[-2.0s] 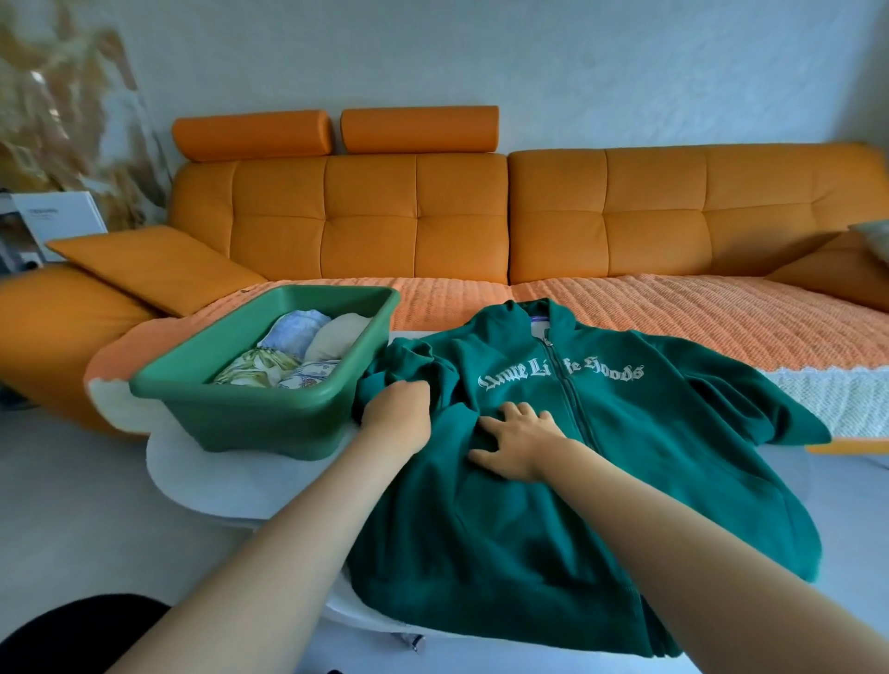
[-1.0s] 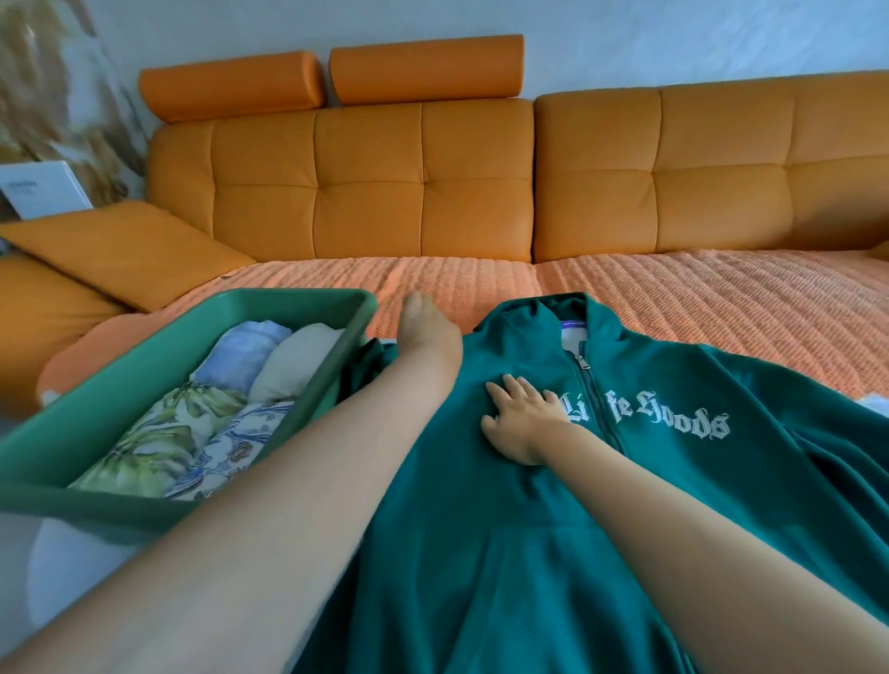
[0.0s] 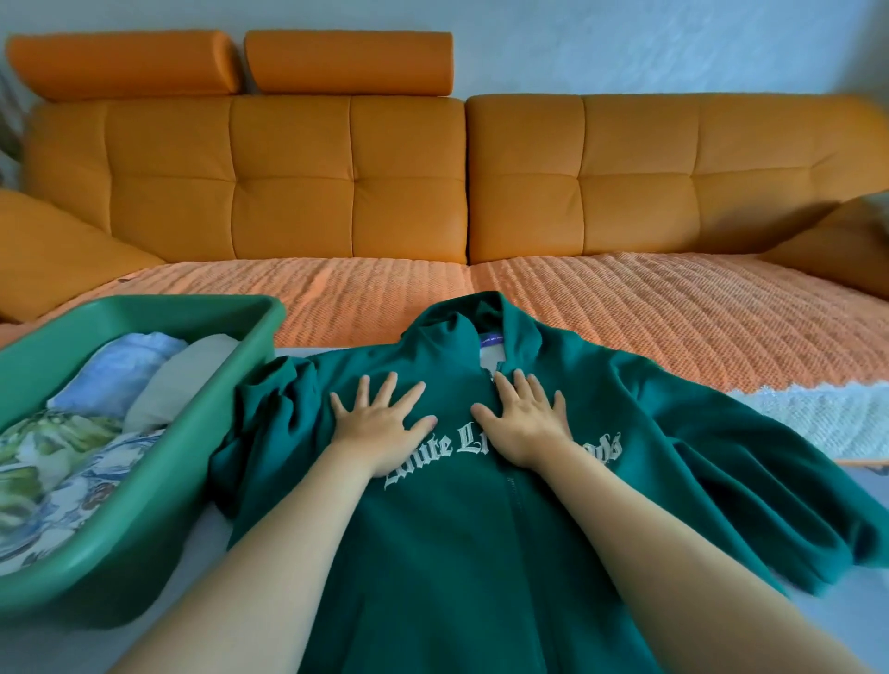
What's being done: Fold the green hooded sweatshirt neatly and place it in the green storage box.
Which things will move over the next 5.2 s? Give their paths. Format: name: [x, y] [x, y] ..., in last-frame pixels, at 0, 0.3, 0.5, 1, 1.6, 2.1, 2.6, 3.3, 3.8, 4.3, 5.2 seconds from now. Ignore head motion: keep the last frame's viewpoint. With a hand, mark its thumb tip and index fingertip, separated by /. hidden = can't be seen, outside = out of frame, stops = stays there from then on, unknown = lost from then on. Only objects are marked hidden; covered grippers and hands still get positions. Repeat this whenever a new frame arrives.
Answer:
green hooded zip sweatshirt: [514, 507] [509, 523] [504, 515] [499, 488] [500, 477] [524, 534] [513, 559] [511, 581] [513, 586] [512, 573] [514, 556]
left hand: [435, 417]/[421, 380] [422, 434]/[410, 409] [433, 383]/[421, 384] [462, 356]/[462, 333] [449, 346]/[445, 287] [470, 398]/[454, 408] [444, 446]/[465, 457] [426, 400]/[447, 390] [424, 547]/[442, 448] [364, 406]/[417, 376] [437, 399]/[426, 420]
right hand: [476, 405]/[497, 372] [472, 411]/[495, 403] [506, 364]/[507, 374] [488, 302]/[503, 302] [525, 325]/[519, 322] [560, 448]/[560, 429] [523, 411]/[549, 342] [529, 418]/[494, 373] [505, 479]/[514, 423] [519, 469]/[501, 457] [502, 401]/[493, 393]

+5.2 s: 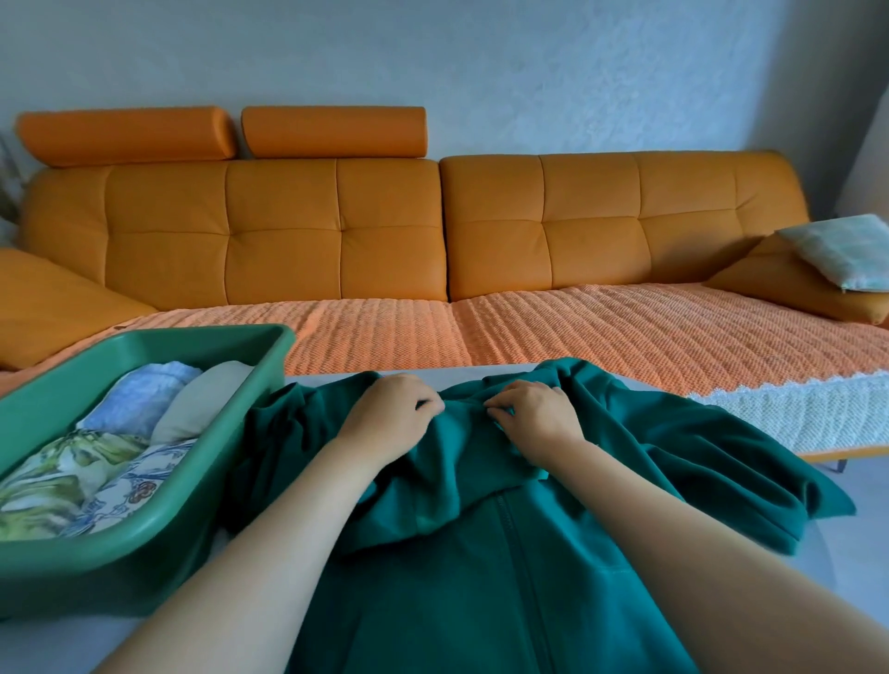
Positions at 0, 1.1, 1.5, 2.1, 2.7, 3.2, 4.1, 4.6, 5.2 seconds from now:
left hand: [436, 398]/[427, 419] [431, 406]/[426, 382] [376, 377]/[399, 361] [381, 428]/[427, 438] [406, 424]/[406, 420] [375, 456]/[422, 451] [385, 385]/[410, 390] [402, 389]/[420, 376] [413, 423]/[440, 423]
right hand: [490, 402]/[482, 398] [502, 405]/[494, 392] [526, 379]/[510, 371] [443, 486]/[453, 477] [542, 433]/[517, 425] [437, 517]/[444, 466] [519, 393]/[515, 380] [526, 402]/[510, 390] [513, 435]/[503, 417]

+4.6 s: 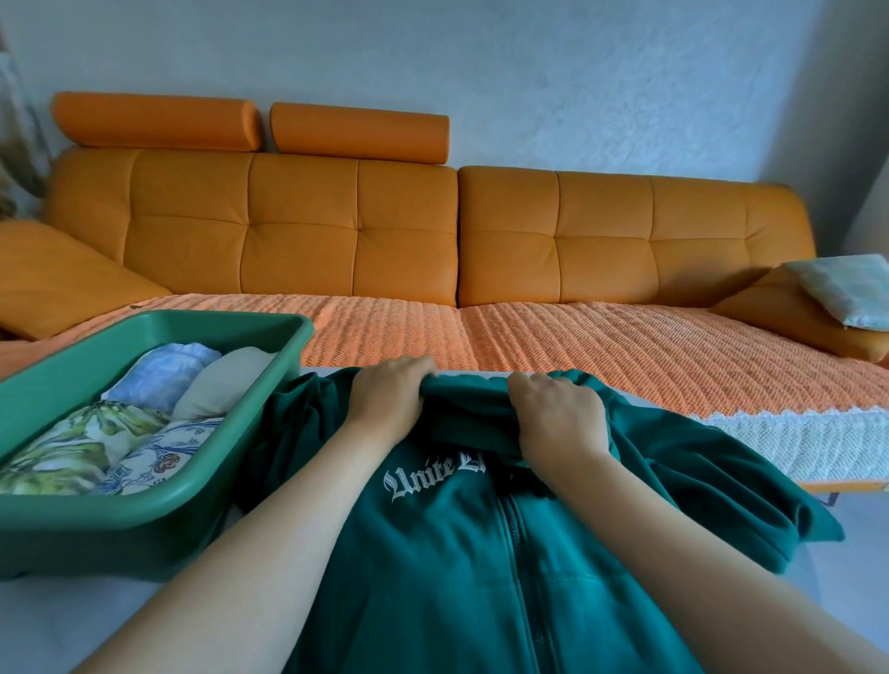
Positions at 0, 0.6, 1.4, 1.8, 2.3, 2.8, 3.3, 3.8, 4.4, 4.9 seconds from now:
green hooded zip sweatshirt: [514, 528] [514, 530] [512, 533] [506, 531] [499, 518] [497, 509] [497, 509] [501, 512] [471, 514] [463, 523]
left hand: [416, 386]/[435, 375] [424, 419]/[450, 421] [463, 459]/[443, 418] [404, 389]/[403, 366] [380, 345]/[406, 341] [457, 387]/[450, 381] [432, 388]/[425, 379] [398, 411]/[409, 396] [259, 387]/[268, 360] [277, 382]/[282, 344]
right hand: [536, 407]/[522, 394] [521, 438]/[513, 420] [480, 459]/[497, 429] [544, 400]/[533, 373] [555, 346]/[541, 343] [473, 371]/[482, 380] [455, 391]/[467, 381] [421, 431]/[435, 413] [291, 402]/[290, 370] [352, 350]/[352, 356]

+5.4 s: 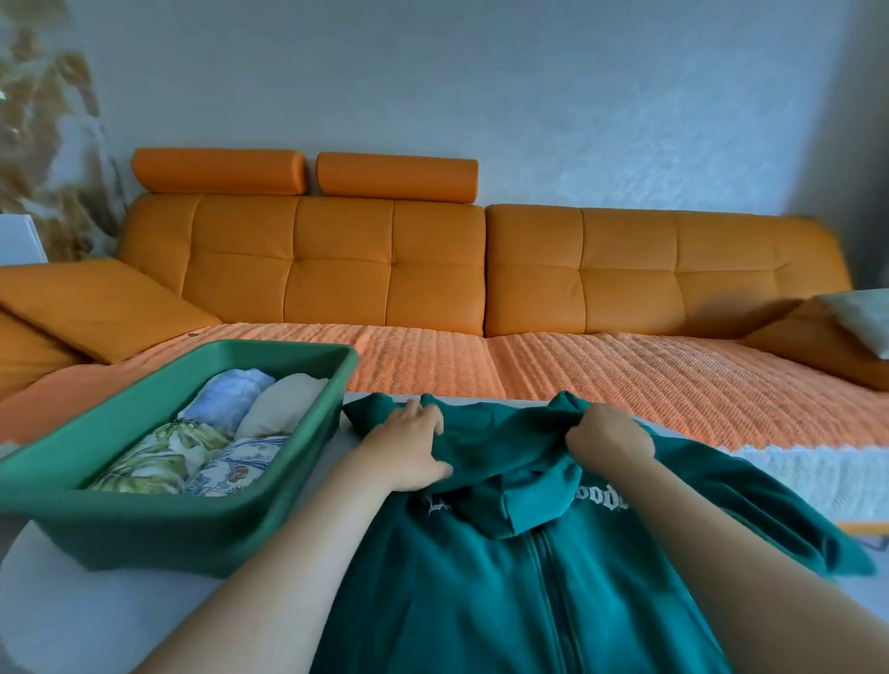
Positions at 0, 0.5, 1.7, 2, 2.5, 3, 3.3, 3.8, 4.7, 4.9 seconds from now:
green hooded zip sweatshirt: [539, 542] [544, 549] [527, 551] [522, 537] [518, 537] [519, 533] [516, 534] [535, 543] [540, 547] [541, 547]
left hand: [452, 466]/[439, 432] [448, 444]/[464, 429] [388, 490]/[386, 497] [403, 420]/[420, 412] [408, 394]/[418, 398] [432, 413]/[431, 410] [430, 430]/[416, 408] [495, 423]/[507, 405] [561, 423]/[577, 404] [603, 497]/[611, 465]
right hand: [586, 429]/[588, 433] [522, 437]/[503, 434] [482, 449]/[471, 464] [486, 412]/[466, 406] [487, 442]/[501, 436] [490, 408]/[502, 417] [517, 426]/[515, 416] [557, 413]/[546, 410] [679, 416]/[664, 397] [705, 418]/[705, 386]

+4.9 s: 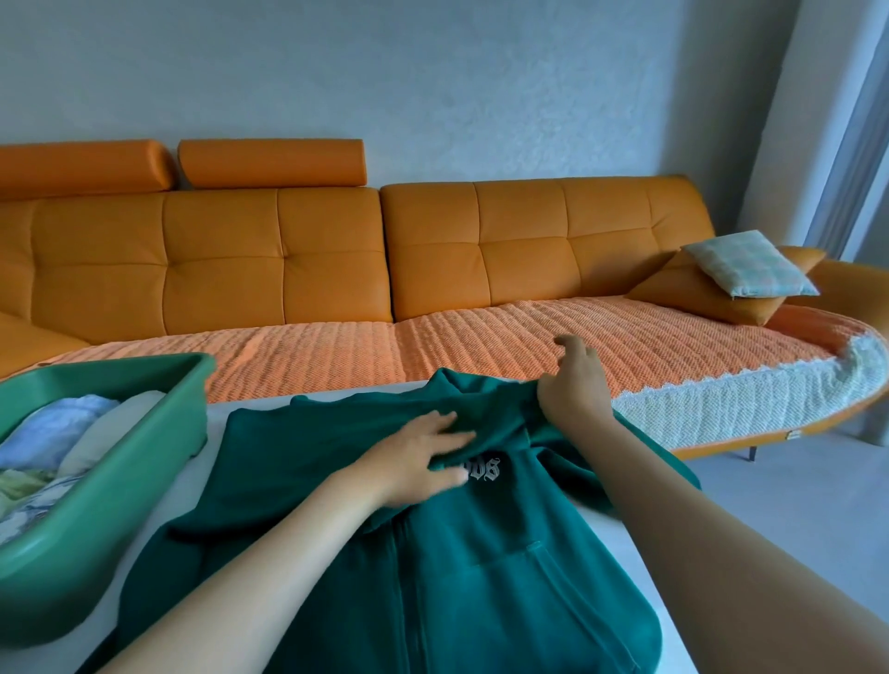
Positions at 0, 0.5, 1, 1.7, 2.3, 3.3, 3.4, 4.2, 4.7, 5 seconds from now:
green hooded zip sweatshirt: [410, 528] [408, 529] [405, 532] [408, 534] [407, 530] [407, 524] [406, 527] [397, 543] stops
left hand: [465, 467]/[475, 434] [481, 467]/[489, 415] [493, 439]/[491, 425] [422, 443]/[481, 408] [521, 472]/[524, 459] [587, 445]/[560, 372] [567, 439]/[536, 356] [448, 388]/[447, 364] [253, 426]/[275, 395] [370, 486]/[387, 439]
right hand: [554, 373]/[554, 343] [524, 390]/[533, 417] [555, 414]/[543, 386] [522, 412]/[488, 398] [562, 444]/[536, 441] [578, 373]/[582, 397] [531, 360]/[524, 380] [440, 372]/[443, 389] [417, 447]/[405, 428] [446, 489]/[409, 434]

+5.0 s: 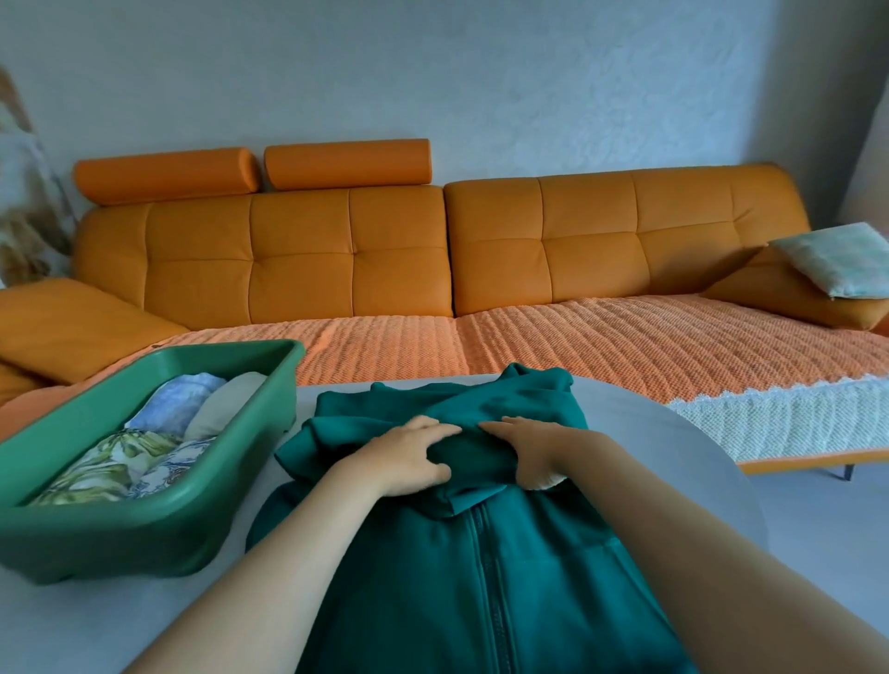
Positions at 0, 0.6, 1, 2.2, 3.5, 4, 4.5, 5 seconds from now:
green hooded zip sweatshirt: [472, 525] [479, 506] [461, 494] [474, 504] [460, 522] [436, 528] [449, 533] [462, 523]
left hand: [449, 469]/[462, 427] [528, 359]/[538, 361] [560, 373]/[550, 378] [538, 399]/[537, 390] [364, 445]/[366, 413] [290, 411]/[309, 385] [363, 466]/[371, 444] [344, 455]/[344, 460]
right hand: [519, 478]/[482, 423] [573, 408]/[577, 392] [556, 403]/[562, 410] [573, 470]/[586, 452] [453, 469]/[441, 412] [453, 443]/[414, 418] [442, 424]/[433, 447] [472, 404]/[470, 402]

